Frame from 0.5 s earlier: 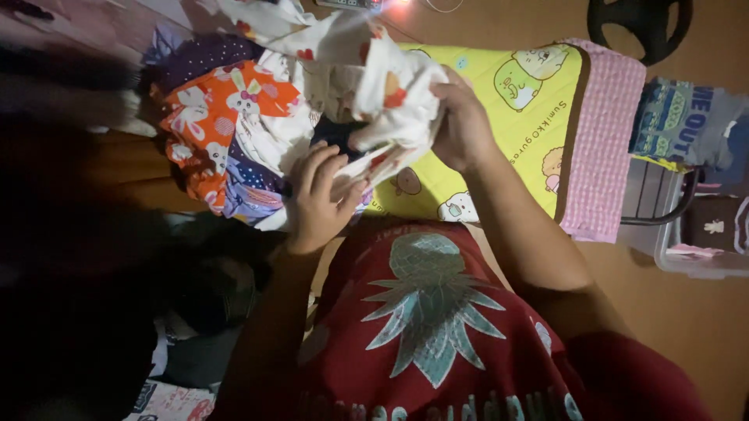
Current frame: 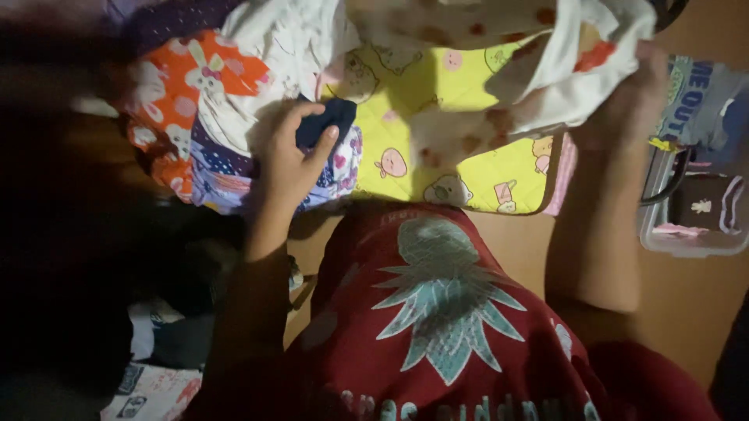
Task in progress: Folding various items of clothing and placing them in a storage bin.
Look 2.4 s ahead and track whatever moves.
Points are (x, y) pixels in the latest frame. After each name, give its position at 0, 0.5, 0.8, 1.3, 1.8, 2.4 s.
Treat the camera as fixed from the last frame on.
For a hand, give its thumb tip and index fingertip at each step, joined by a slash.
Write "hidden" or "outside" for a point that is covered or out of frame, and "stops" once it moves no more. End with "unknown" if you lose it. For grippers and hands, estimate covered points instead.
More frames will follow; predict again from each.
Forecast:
white baby pants with orange-red prints: (562, 76) (432, 91) (412, 120) (428, 126) (425, 138) (459, 122)
left hand: (332, 127)/(317, 107) (388, 153)/(360, 99) (369, 113)/(371, 128) (378, 179)/(384, 154) (360, 150)/(361, 141) (380, 126)/(381, 119)
right hand: (635, 41)/(599, 13) (482, 100)/(475, 62) (457, 114)/(448, 80) (474, 166)/(467, 142) (464, 113)/(461, 61) (631, 86)/(633, 84)

